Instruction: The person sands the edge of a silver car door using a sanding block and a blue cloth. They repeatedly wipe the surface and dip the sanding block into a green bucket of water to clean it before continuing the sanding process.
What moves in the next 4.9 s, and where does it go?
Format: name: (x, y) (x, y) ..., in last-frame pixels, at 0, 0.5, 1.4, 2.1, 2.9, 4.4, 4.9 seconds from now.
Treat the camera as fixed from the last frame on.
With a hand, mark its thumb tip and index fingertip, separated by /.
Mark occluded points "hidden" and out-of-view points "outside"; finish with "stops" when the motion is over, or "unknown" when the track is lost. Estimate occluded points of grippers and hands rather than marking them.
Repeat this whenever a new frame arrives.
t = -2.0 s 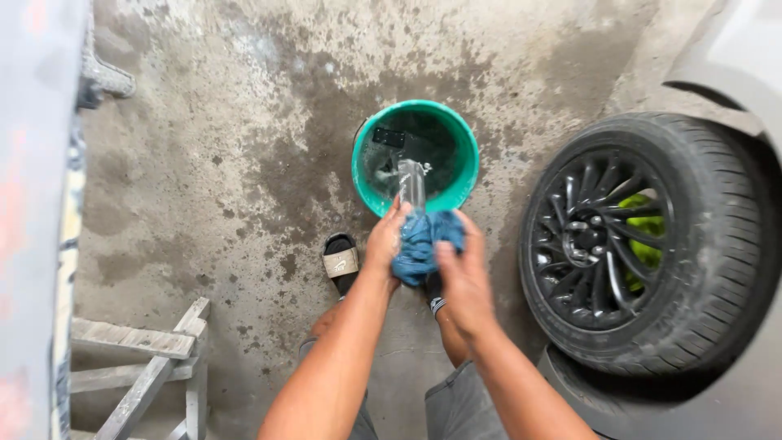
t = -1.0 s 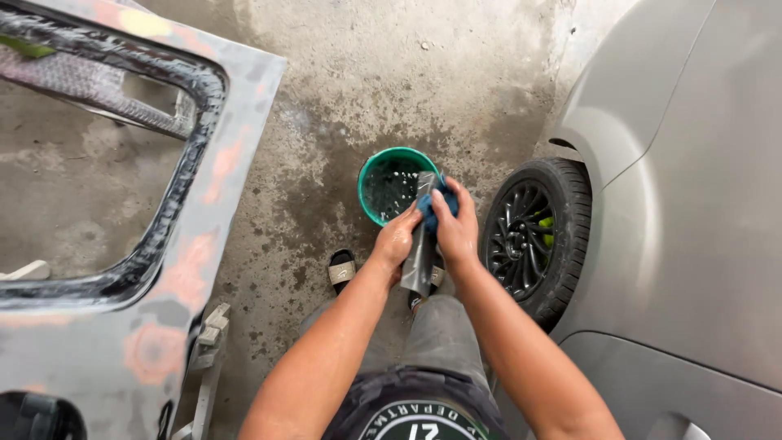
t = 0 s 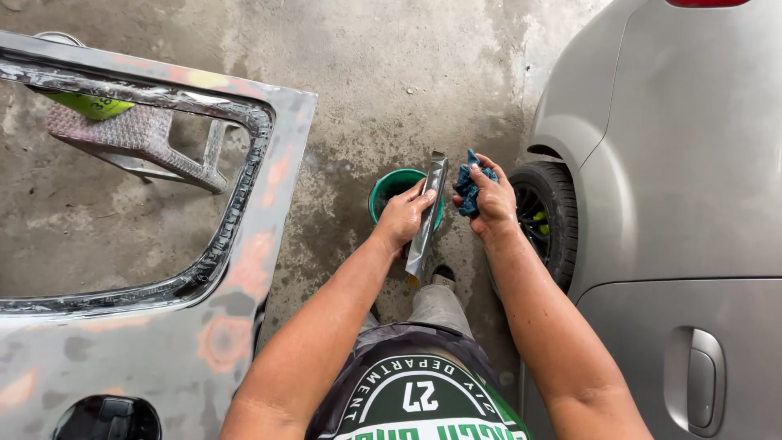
gray sanding block with yellow sandpaper: (428, 215) (436, 223) (295, 314) outside outside (216, 359) (231, 361)
blue cloth: (472, 186) (461, 174) (321, 243) (201, 304) (215, 336) (238, 244) (251, 234)
left hand: (432, 193)/(436, 180) (431, 195)/(439, 184) (283, 296)/(276, 276) outside outside (236, 357)/(222, 331) (248, 361)/(238, 331)
right hand: (476, 166)/(476, 160) (459, 155)/(455, 161) (315, 232)/(308, 222) (218, 336)/(201, 300) (228, 371)/(222, 335) (257, 270)/(246, 245) (272, 254)/(260, 235)

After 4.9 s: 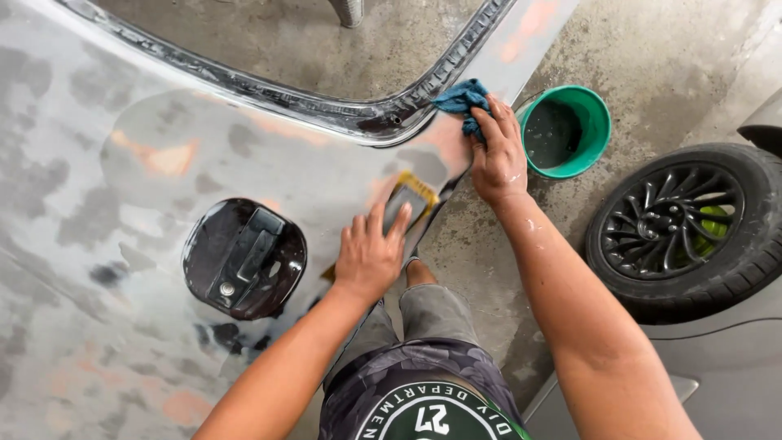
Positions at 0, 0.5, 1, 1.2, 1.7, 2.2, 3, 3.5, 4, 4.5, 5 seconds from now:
gray sanding block with yellow sandpaper: (384, 232) (389, 231) (385, 234) (421, 159) (417, 177) (413, 174) (421, 149) (421, 126) (384, 192) (370, 238) (393, 235)
blue cloth: (466, 105) (471, 95) (471, 95) (471, 94) (472, 93) (470, 94) (476, 88) (483, 88) (477, 98) (466, 100) (480, 98)
left hand: (398, 241)/(406, 205) (407, 241)/(416, 205) (404, 241)/(414, 203) (432, 168)/(445, 136) (432, 180)/(443, 147) (427, 178)/(441, 146) (432, 162)/(442, 124) (438, 139)/(450, 97) (402, 205)/(408, 166) (385, 255)/(394, 216) (406, 249)/(416, 210)
right hand: (474, 139)/(474, 112) (486, 133)/(483, 100) (483, 132)/(482, 100) (485, 135)/(481, 98) (481, 132)/(482, 100) (489, 133)/(482, 101) (479, 133)/(485, 93) (487, 141)/(486, 100) (477, 141)/(479, 106) (480, 152)/(470, 113) (490, 143)/(485, 106)

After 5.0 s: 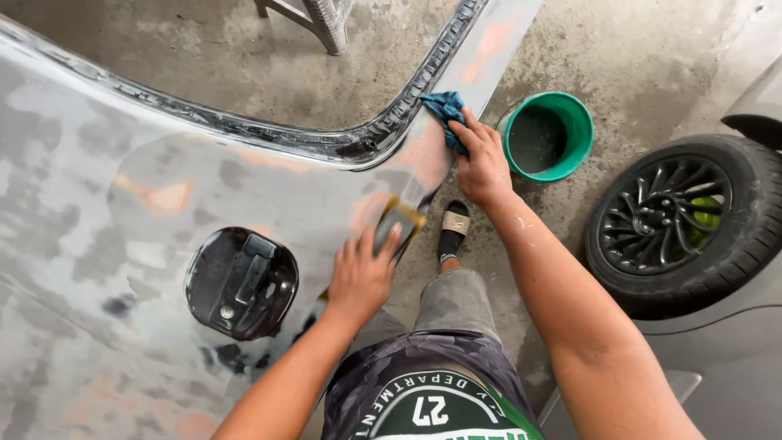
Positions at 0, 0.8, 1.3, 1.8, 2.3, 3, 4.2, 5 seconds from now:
gray sanding block with yellow sandpaper: (376, 252) (388, 217) (371, 247) (355, 257) (309, 270) (400, 148) (403, 193) (400, 159)
blue cloth: (447, 116) (446, 119) (447, 117) (447, 115) (393, 186) (463, 174) (473, 200) (440, 224)
left hand: (390, 264)/(395, 227) (404, 225)/(414, 192) (389, 261)/(397, 225) (369, 272)/(375, 234) (327, 276)/(314, 240) (417, 157)/(421, 122) (420, 200)/(428, 168) (423, 164)/(424, 126)
right hand: (461, 157)/(452, 123) (463, 154)/(452, 125) (469, 153)/(453, 123) (458, 153)/(454, 123) (375, 230)/(367, 198) (465, 195)/(473, 176) (480, 200)/(479, 186) (439, 227)/(439, 178)

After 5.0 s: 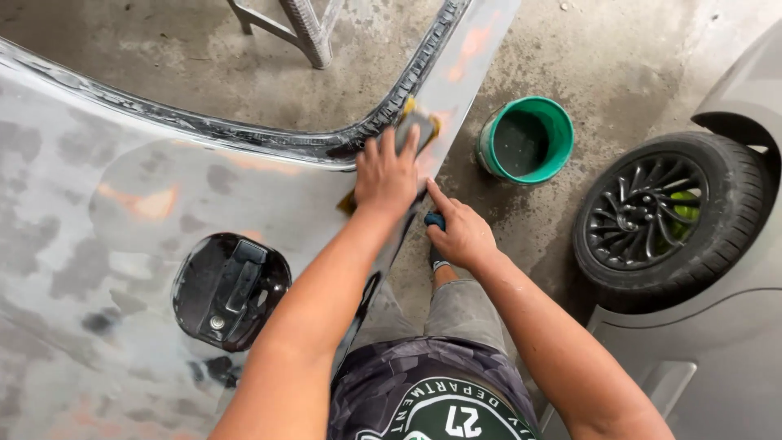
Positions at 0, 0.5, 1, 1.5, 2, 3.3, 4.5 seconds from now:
gray sanding block with yellow sandpaper: (392, 159) (366, 212) (355, 251) (383, 210) (402, 150) (402, 141) (379, 155)
blue cloth: (435, 222) (432, 223) (431, 227) (428, 218) (458, 199) (475, 172) (439, 153)
left hand: (414, 163)/(415, 125) (385, 222)/(386, 188) (374, 255)/(379, 223) (401, 217)/(403, 182) (422, 159)/(425, 123) (422, 152)/(425, 114) (399, 163)/(400, 127)
right hand: (434, 225)/(431, 176) (434, 231)/(426, 174) (432, 234)/(429, 177) (430, 230)/(430, 175) (457, 207)/(465, 178) (485, 169)/(490, 155) (438, 178)/(438, 158)

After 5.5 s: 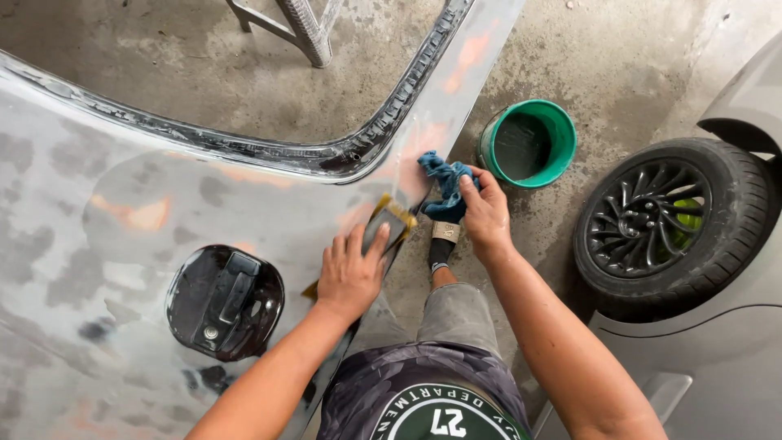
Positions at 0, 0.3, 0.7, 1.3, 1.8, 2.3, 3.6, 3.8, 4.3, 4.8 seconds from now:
gray sanding block with yellow sandpaper: (364, 249) (399, 144) (365, 267) (357, 255) (367, 197) (373, 210) (392, 257) (424, 157) (414, 181) (400, 232)
blue cloth: (447, 187) (465, 174) (463, 179) (461, 185) (429, 216) (299, 304) (318, 216) (325, 203) (325, 195) (325, 192)
left hand: (381, 262)/(387, 226) (418, 153)/(418, 117) (380, 283)/(387, 247) (375, 265)/(378, 227) (384, 220)/(365, 187) (302, 307)/(298, 283) (336, 229)/(315, 196) (341, 214)/(323, 178) stops
right hand: (463, 177)/(457, 167) (481, 168)/(476, 162) (484, 168)/(478, 161) (479, 175)/(476, 165) (435, 208)/(433, 192) (366, 243)/(404, 208) (378, 268)/(374, 231) (410, 162)/(417, 120) (405, 188)/(408, 147) (392, 239)/(384, 200)

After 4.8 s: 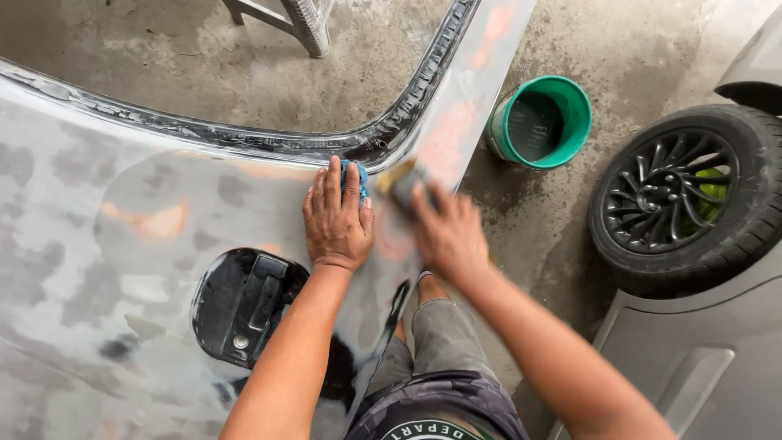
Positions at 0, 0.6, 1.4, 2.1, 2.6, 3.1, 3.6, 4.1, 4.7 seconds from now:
gray sanding block with yellow sandpaper: (435, 220) (445, 180) (464, 132) (474, 134) (499, 60) (472, 113) (435, 257) (437, 268) (437, 285)
right hand: (425, 228)/(417, 187) (438, 190)/(437, 145) (449, 136)/(461, 88) (461, 136)/(468, 87) (477, 59)/(495, 6) (455, 118)/(467, 67) (420, 269)/(420, 227) (422, 277)/(425, 235) (421, 298)/(420, 258)

